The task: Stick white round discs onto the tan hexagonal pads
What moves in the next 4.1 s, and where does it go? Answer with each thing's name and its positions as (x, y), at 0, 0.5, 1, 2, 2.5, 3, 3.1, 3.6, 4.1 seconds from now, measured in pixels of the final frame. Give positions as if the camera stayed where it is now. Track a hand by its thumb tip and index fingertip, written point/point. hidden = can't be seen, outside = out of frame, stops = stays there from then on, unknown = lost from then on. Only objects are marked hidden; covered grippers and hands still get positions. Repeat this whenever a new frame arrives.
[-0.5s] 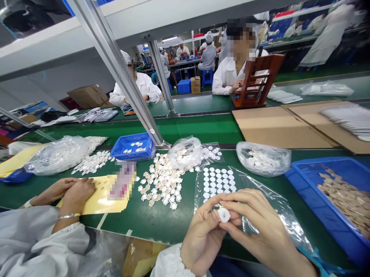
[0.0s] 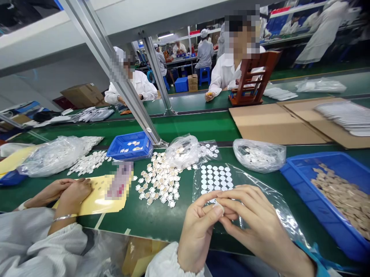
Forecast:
tan hexagonal pad: hidden hidden hidden (181, 193) (213, 205) (214, 205) (214, 206) (214, 208) (214, 211)
left hand: (224, 206)/(223, 193) (223, 204)/(225, 191) (222, 205)/(221, 189) (180, 192)/(185, 196) (213, 203)/(213, 204) (217, 209)/(217, 198) (219, 210)/(217, 199) (218, 211)/(216, 201) (218, 215)/(215, 203)
right hand: (225, 211)/(218, 204) (222, 210)/(216, 201) (220, 211)/(213, 204) (222, 190)/(219, 181) (213, 197)/(210, 201) (220, 204)/(217, 205) (221, 204)/(218, 207) (222, 208)/(222, 213) (222, 207)/(221, 211)

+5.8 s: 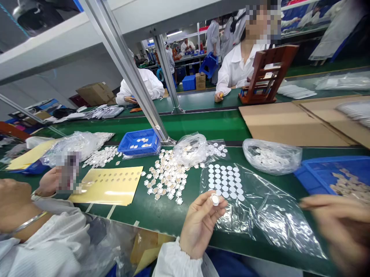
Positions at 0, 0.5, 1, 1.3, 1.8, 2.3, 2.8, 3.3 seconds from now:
tan hexagonal pad: (215, 199) (209, 184) (209, 180) (212, 182) (220, 193) (232, 206) (232, 205) (233, 201)
white round disc: hidden hidden hidden hidden (231, 217) (233, 207) (233, 206) (233, 200)
left hand: (213, 198)/(214, 193) (206, 184)/(207, 182) (207, 180)/(207, 179) (208, 181)/(211, 181) (217, 192)/(219, 185) (228, 206)/(231, 198) (230, 204)/(234, 198) (239, 198)/(235, 196)

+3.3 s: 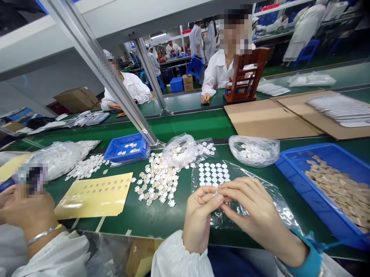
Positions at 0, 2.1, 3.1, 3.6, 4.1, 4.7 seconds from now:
tan hexagonal pad: hidden (186, 172) (219, 186) (221, 194) (224, 200) (230, 206)
white round disc: hidden hidden (219, 184) (221, 194) (222, 199) (229, 205)
left hand: (225, 194)/(222, 192) (187, 173)/(181, 177) (220, 188)/(218, 193) (223, 196)/(221, 189) (227, 203)/(225, 194) (236, 213)/(231, 201)
right hand: (225, 200)/(218, 195) (225, 180)/(221, 177) (218, 188)/(216, 190) (229, 195)/(226, 197) (232, 200)/(232, 203) (236, 204)/(239, 210)

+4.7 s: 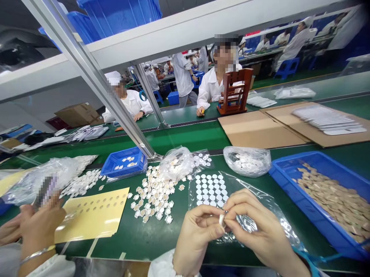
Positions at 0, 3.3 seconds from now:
left hand: (227, 228)/(223, 215) (222, 188)/(222, 183)
right hand: (228, 217)/(230, 224) (219, 222)/(220, 218)

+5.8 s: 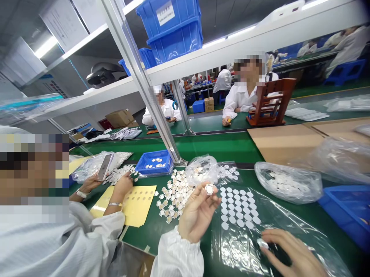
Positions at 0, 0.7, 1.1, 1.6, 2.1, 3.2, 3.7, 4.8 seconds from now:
tan hexagonal pad: (209, 189) (261, 238) (272, 244) (280, 252) (281, 245) (265, 234) (269, 240) (270, 241)
white round disc: hidden (262, 236) (272, 242) (279, 250) (280, 242) hidden hidden hidden
left hand: (206, 187)/(207, 183) (268, 243)/(263, 229) (280, 253)/(273, 236) (291, 263)/(280, 242) (290, 258)/(281, 240) (263, 223)/(262, 225) (265, 230)/(262, 238) (278, 243)/(282, 255)

